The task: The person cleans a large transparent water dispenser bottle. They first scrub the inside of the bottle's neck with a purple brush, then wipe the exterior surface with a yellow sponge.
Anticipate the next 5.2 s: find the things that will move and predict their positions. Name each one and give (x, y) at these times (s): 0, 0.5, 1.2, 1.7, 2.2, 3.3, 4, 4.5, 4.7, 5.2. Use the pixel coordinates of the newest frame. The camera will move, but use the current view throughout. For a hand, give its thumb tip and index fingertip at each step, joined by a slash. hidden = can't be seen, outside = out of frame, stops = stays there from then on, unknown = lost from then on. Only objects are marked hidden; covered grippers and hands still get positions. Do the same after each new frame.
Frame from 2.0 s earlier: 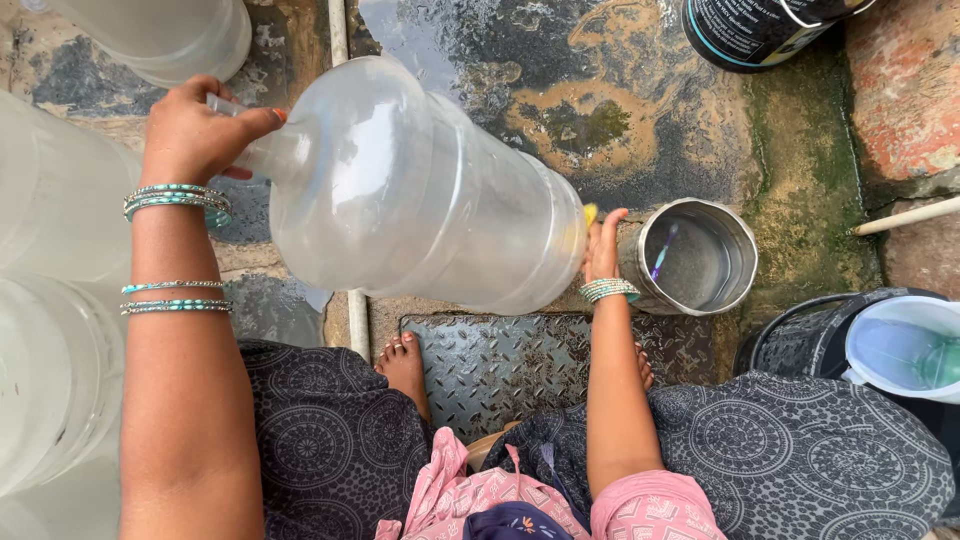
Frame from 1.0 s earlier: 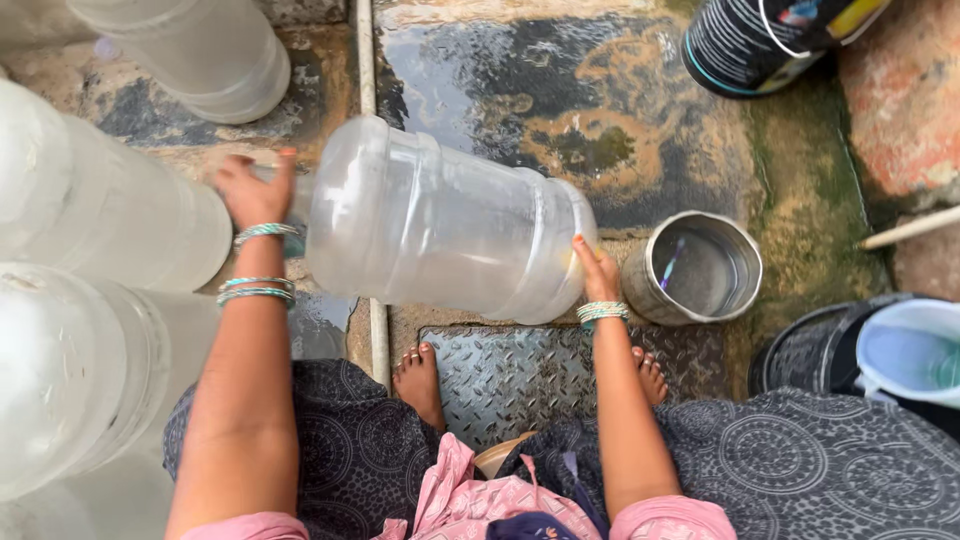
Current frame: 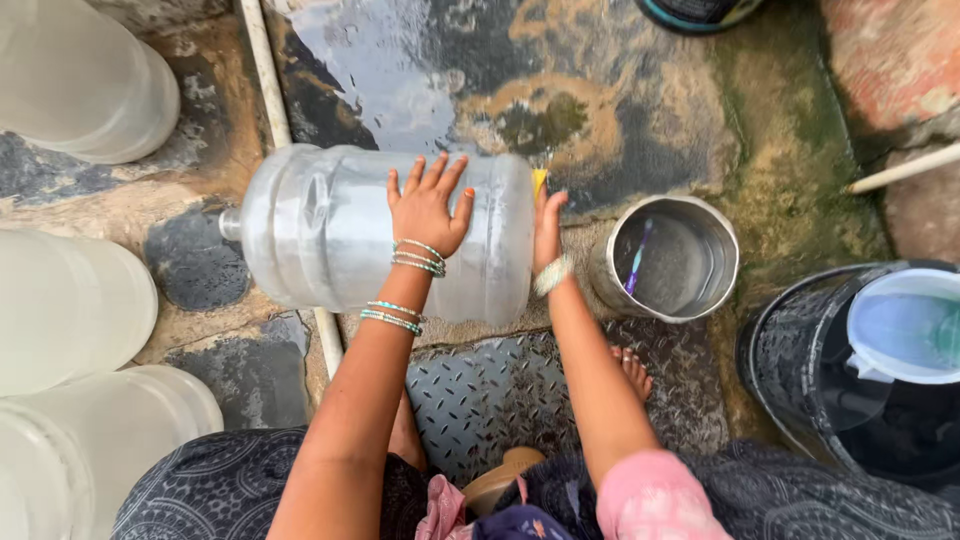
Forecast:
large transparent water bottle: (387, 233) (388, 232) (390, 236) (389, 235) (386, 237) (433, 250) (429, 262) (433, 258) (433, 259) (442, 244)
yellow sponge: (538, 183) (538, 190) (537, 200) (536, 242) (532, 292) (541, 221) (475, 216) (385, 260) (551, 204) (521, 240)
left hand: (468, 195)/(462, 161) (466, 188)/(465, 158) (466, 193)/(463, 163) (466, 186)/(465, 161) (464, 190)/(462, 162) (442, 215)/(412, 188) (359, 276)/(325, 248) (349, 274)/(334, 246) (347, 268)/(335, 243) (344, 258)/(334, 234)
right hand: (560, 203)/(530, 187) (563, 222)/(511, 218) (589, 218)/(528, 202) (589, 237)/(530, 231) (557, 256)/(520, 250) (509, 269)/(522, 217) (438, 265)/(475, 207) (388, 318)/(395, 255) (496, 251)/(544, 199) (475, 289)/(506, 242)

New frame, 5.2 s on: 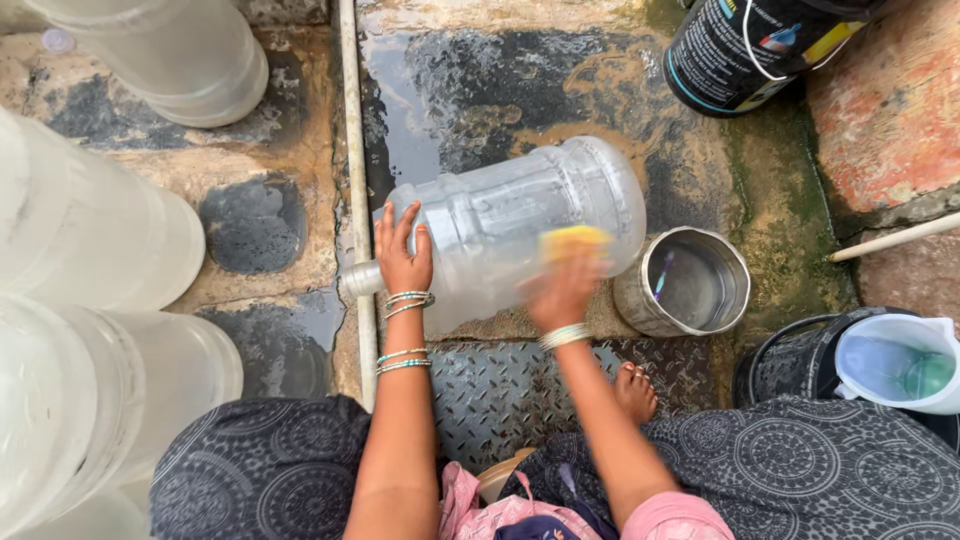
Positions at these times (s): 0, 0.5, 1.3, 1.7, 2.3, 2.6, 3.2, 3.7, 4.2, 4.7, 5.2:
large transparent water bottle: (507, 234) (495, 236) (497, 260) (499, 258) (506, 231) (491, 263) (488, 254) (495, 256) (494, 250) (491, 258) (494, 244)
yellow sponge: (574, 243) (628, 214) (554, 221) (442, 280) (653, 220) (622, 204) (594, 219) (523, 251) (632, 230) (424, 258) (483, 253)
left hand: (420, 230)/(416, 207) (408, 252)/(367, 222) (399, 232)/(381, 212) (404, 227)/(385, 206) (409, 250)/(378, 231) (407, 239)/(364, 224) (401, 228)/(361, 213) (403, 230)/(366, 214) (391, 246)/(356, 233) (403, 235)/(354, 223) (414, 230)/(362, 214)
right hand: (525, 280)/(560, 243) (607, 211)/(627, 216) (507, 254)/(553, 213) (413, 335)/(436, 279) (617, 215)/(634, 225) (581, 221)/(623, 208) (542, 244)/(594, 214) (481, 295)/(524, 249) (593, 232)/(627, 239) (404, 299)/(427, 254) (445, 299)/(480, 253)

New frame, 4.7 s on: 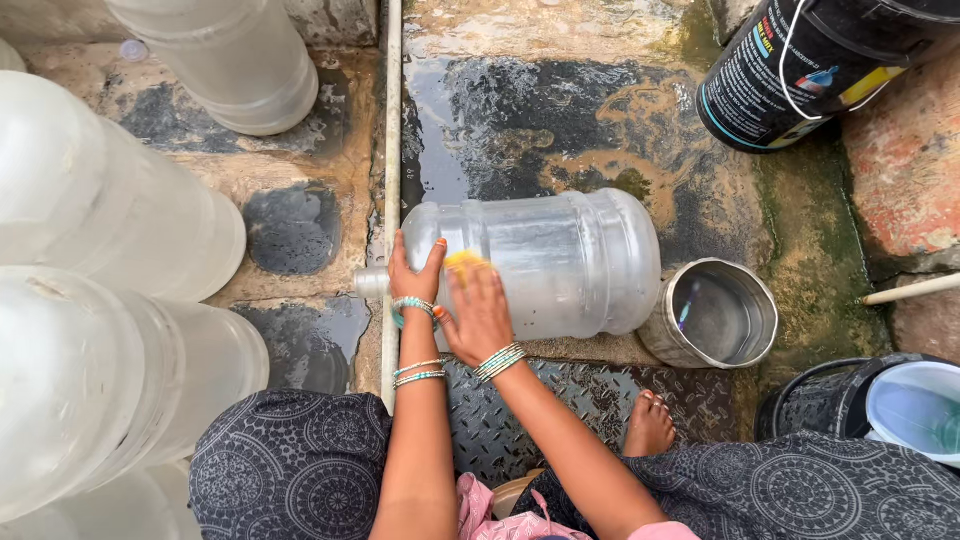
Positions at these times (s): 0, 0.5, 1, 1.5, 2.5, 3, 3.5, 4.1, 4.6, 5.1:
yellow sponge: (465, 266) (523, 263) (663, 246) (649, 233) (572, 202) (616, 254) (640, 275) (450, 255) (467, 229) (568, 273)
left hand: (444, 243)/(396, 230) (454, 239)/(404, 222) (427, 254)/(390, 242) (444, 256)/(378, 250) (444, 247)/(381, 241) (442, 244)/(381, 239) (418, 268)/(386, 258) (437, 250)/(410, 247) stops
right hand: (445, 305)/(468, 262) (485, 306)/(520, 263) (639, 248)/(662, 246) (629, 224)/(652, 242) (537, 218)/(562, 193) (588, 276)/(625, 248) (676, 232)/(643, 240) (438, 286)/(462, 247) (438, 247)/(452, 229) (512, 306)/(560, 272)

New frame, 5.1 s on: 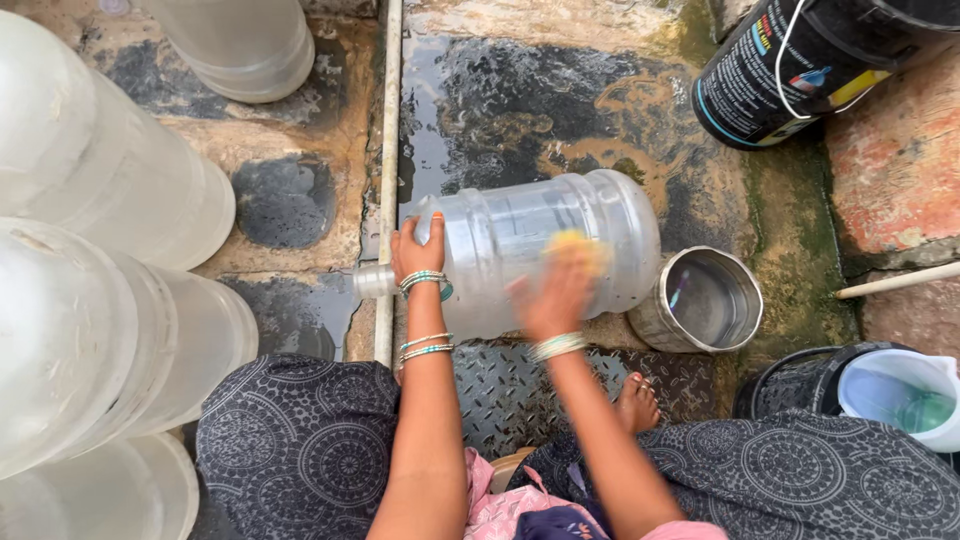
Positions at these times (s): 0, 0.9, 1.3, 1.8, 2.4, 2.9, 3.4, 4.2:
large transparent water bottle: (528, 253) (524, 261) (528, 261) (520, 259) (509, 255) (523, 285) (594, 85) (576, 292)
yellow sponge: (573, 251) (659, 253) (510, 241) (607, 253) (618, 304) (633, 363) (633, 363) hidden
left hand: (440, 217)/(415, 217) (438, 248)/(388, 241) (446, 236)/(391, 222) (440, 232)/(388, 219) (432, 229)/(382, 218) (348, 267)/(357, 291) (107, 100)/outside (271, 403)/(252, 308)
right hand: (515, 282)/(564, 250) (640, 234)/(649, 254) (468, 279)/(506, 233) (565, 281)/(610, 251) (578, 323)/(615, 304) (673, 217)/(660, 244) (844, 199)/(790, 147) (665, 300)/(653, 291)

